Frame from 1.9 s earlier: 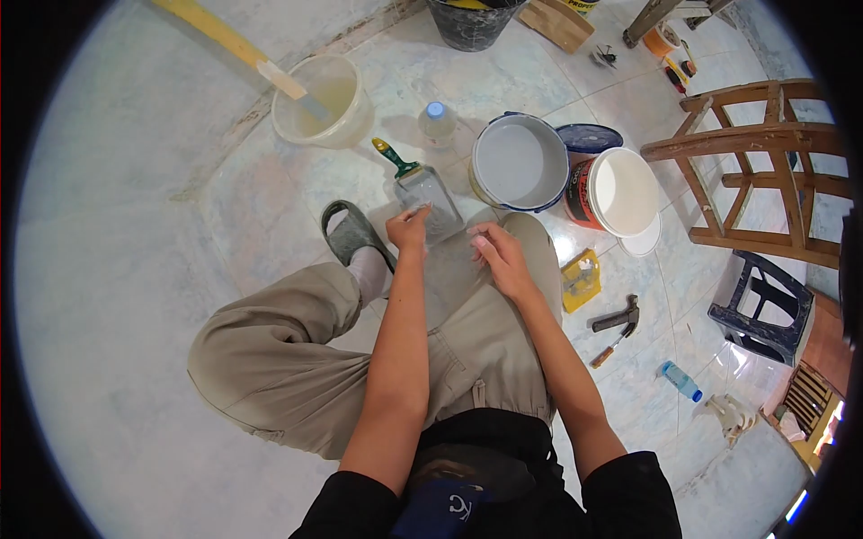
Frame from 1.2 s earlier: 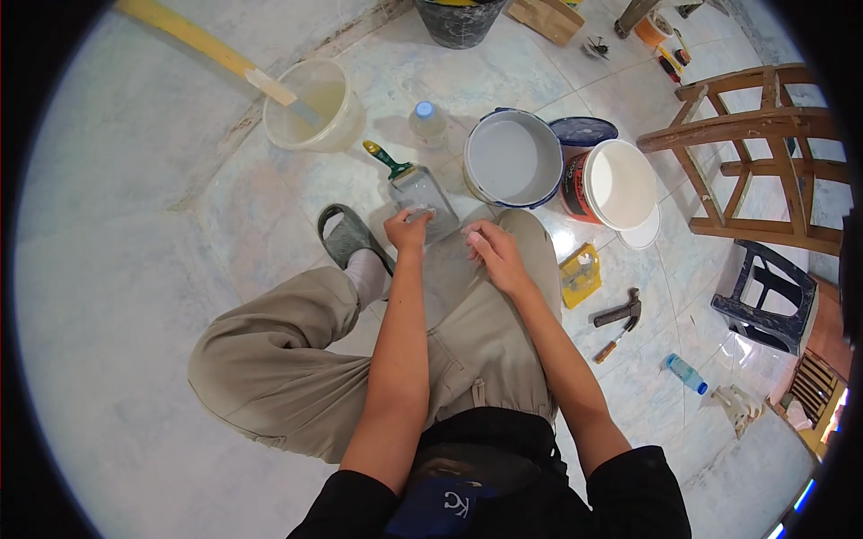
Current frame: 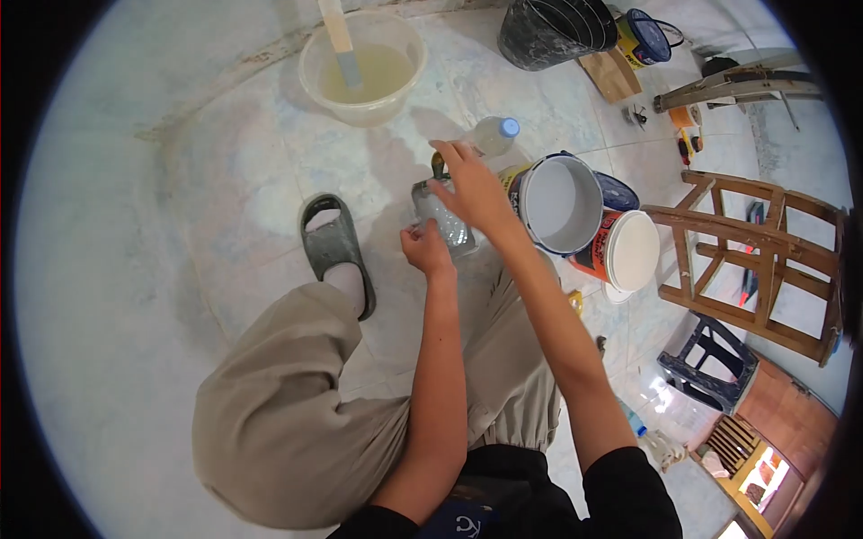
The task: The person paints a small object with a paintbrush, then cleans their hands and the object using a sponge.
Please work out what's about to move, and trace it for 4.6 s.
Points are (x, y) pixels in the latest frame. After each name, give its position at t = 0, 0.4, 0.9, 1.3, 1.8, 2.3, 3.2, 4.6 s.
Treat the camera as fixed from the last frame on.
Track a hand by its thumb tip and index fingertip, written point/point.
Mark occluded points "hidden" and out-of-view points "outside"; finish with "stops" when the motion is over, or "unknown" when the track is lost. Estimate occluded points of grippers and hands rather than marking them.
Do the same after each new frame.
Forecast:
left hand: (430, 220)/(421, 224) (413, 220)/(414, 224) (508, 259)/(521, 243) (516, 253)/(518, 240) (518, 245)/(513, 234) (498, 205)/(496, 187) (441, 224)/(432, 224) (514, 237)/(505, 227)
right hand: (435, 182)/(436, 143) (461, 278)/(468, 265) (477, 289)/(480, 281) (478, 290)/(482, 284) (477, 289)/(483, 284) (474, 285)/(478, 282) stops

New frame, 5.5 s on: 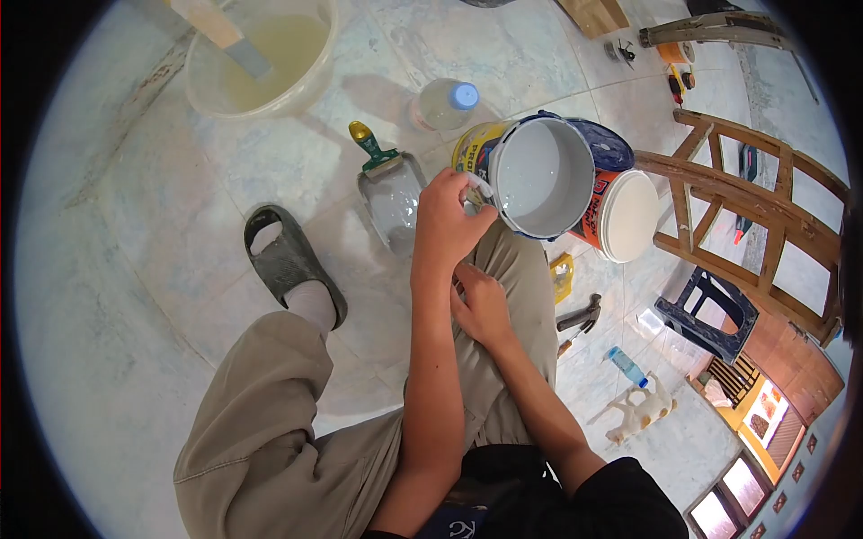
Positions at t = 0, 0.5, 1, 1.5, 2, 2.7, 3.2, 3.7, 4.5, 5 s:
yellow paint-stained sponge: (561, 276) (561, 276) (561, 276) (561, 276) (561, 276) (561, 276) (561, 276) (561, 276) (611, 296) (447, 245)
left hand: (486, 207)/(476, 190) (483, 187)/(480, 166) (491, 185)/(490, 148) (380, 200)/(388, 208) (410, 207)/(401, 208) (417, 206)/(398, 200) (419, 198)/(403, 187) (431, 219)/(411, 202) (416, 230)/(401, 212) (364, 204)/(358, 195)
right hand: (446, 283)/(451, 278) (448, 277)/(451, 275) (451, 277)/(454, 274) (443, 286)/(446, 284) (442, 286)/(446, 281) (440, 287)/(447, 284) (438, 259)/(461, 227) (455, 293)/(453, 281) (610, 328)/(620, 320) (452, 256)/(445, 246)

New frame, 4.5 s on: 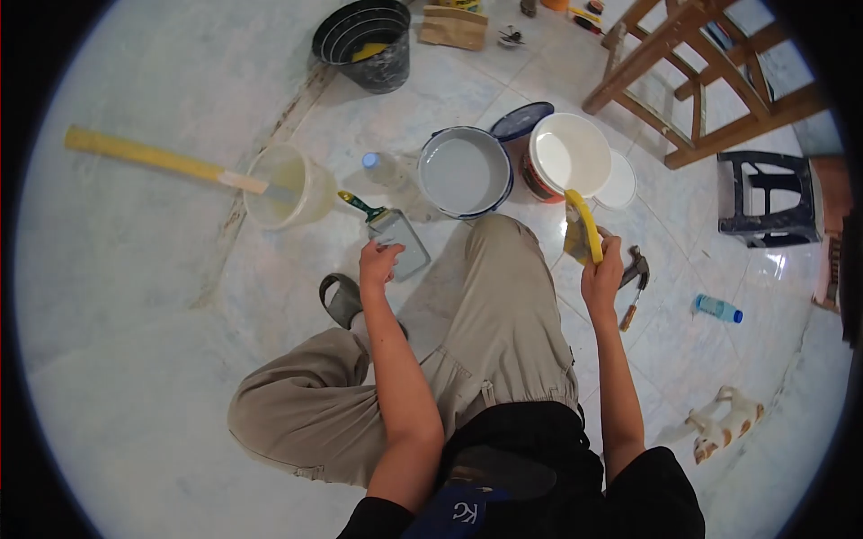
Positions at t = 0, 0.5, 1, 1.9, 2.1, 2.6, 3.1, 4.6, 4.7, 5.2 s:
yellow paint-stained sponge: (583, 226) (420, 250) (426, 231) (399, 194) (397, 188) (398, 179) (362, 203) (401, 219) (409, 215) (437, 230)
left hand: (402, 249)/(394, 243) (364, 245)/(364, 243) (370, 242)/(368, 240) (370, 239)/(367, 235) (371, 239)/(368, 235) (371, 235)/(370, 232) (368, 235)/(366, 229) (358, 243)/(361, 247) stops
right hand: (594, 254)/(597, 241) (424, 253)/(424, 250) (436, 237)/(432, 238) (403, 201)/(399, 190) (399, 197)/(396, 187) (397, 185)/(391, 179) (370, 211)/(371, 205) (401, 207)/(401, 209) (409, 206)/(411, 205) (447, 237)/(451, 235)

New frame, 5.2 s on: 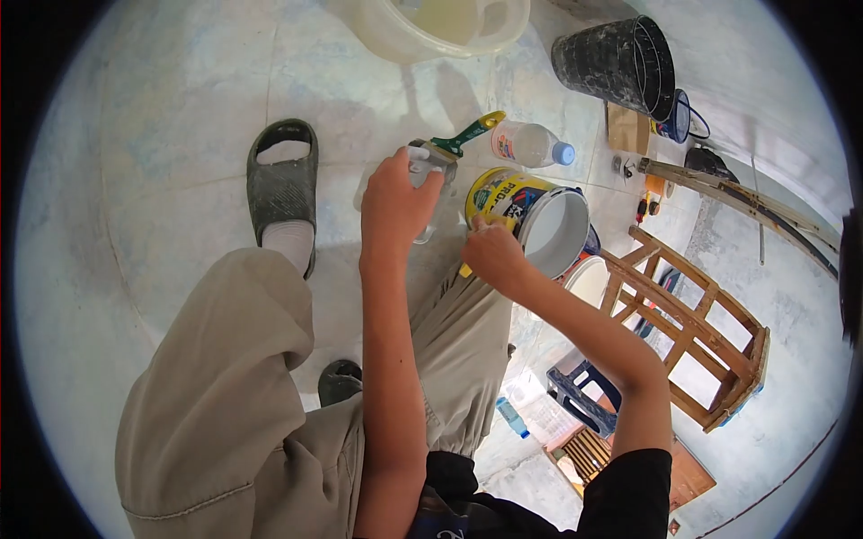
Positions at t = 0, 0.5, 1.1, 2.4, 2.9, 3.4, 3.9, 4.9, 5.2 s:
yellow paint-stained sponge: (480, 240) (481, 199) (477, 222) (442, 238) (463, 220) (499, 204) (479, 194) (476, 216) (483, 234)
clear plastic paint tray: (431, 182) (431, 182) (431, 182) (425, 195) (400, 170) stops
left hand: (436, 171)/(420, 164) (436, 174)/(416, 167) (435, 175)/(414, 170) (433, 173)/(416, 158) (456, 198)/(452, 156) (480, 173)/(467, 179) (446, 141)/(475, 211) (469, 148)/(478, 214) (474, 157)/(475, 226)
right hand: (478, 255)/(480, 255) (490, 212)/(491, 207) (491, 234)/(487, 226) (432, 235)/(438, 228) (468, 227)/(472, 212) (516, 207)/(508, 192) (480, 233)/(494, 178) (479, 244)/(489, 196) (480, 240)/(489, 220)

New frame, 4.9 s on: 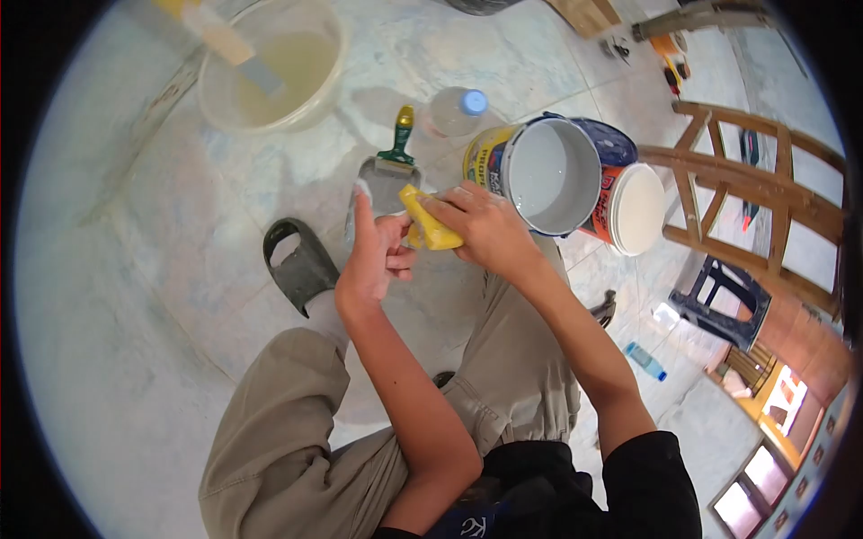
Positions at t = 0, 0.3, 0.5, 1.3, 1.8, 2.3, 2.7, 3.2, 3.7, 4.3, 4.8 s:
yellow paint-stained sponge: (429, 221) (444, 233) (460, 235) (514, 241) (473, 252) (504, 248) (451, 265) (459, 275) (481, 264) (448, 201) (517, 157)
left hand: (358, 183)/(433, 217) (368, 187)/(438, 227) (360, 191)/(441, 233) (388, 234)/(427, 163) (451, 259)/(398, 156) (443, 256)/(392, 164) (438, 236)/(414, 184) (420, 263)/(410, 179) (339, 188)/(384, 161) (334, 206)/(400, 141) (476, 243)/(473, 156)
right hand: (456, 240)/(422, 199) (444, 241)/(443, 216) (448, 240)/(452, 230) (506, 241)/(503, 215) (456, 266)/(457, 243) (486, 253)/(488, 237) (441, 279)/(443, 257) (455, 293)/(451, 267) (466, 271)/(471, 246) (417, 198)/(428, 172) (505, 137)/(511, 128)

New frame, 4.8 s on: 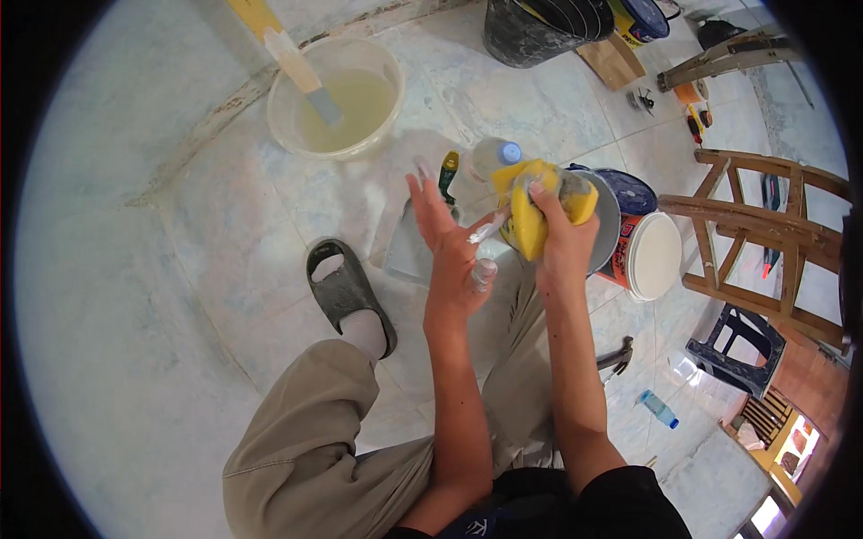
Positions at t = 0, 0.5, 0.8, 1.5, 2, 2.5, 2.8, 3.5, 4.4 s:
yellow paint-stained sponge: (542, 202) (485, 220) (502, 205) (544, 186) (511, 174) (501, 127) (497, 166) (436, 195) (410, 188)
left hand: (504, 266)/(506, 199) (545, 279)/(492, 176) (549, 306)/(489, 172) (324, 271)/(371, 169) (321, 266)/(379, 173) (329, 269)/(425, 160) (330, 274)/(410, 161) (432, 207)/(311, 203) (426, 211)/(391, 193)
right hand: (533, 185)/(539, 177) (461, 231)/(475, 209) (480, 199)/(503, 197) (534, 190)/(544, 162) (514, 179)/(538, 164) (529, 187)/(526, 148) (509, 200)/(504, 167) (437, 262)/(449, 193) (412, 245)/(408, 212)

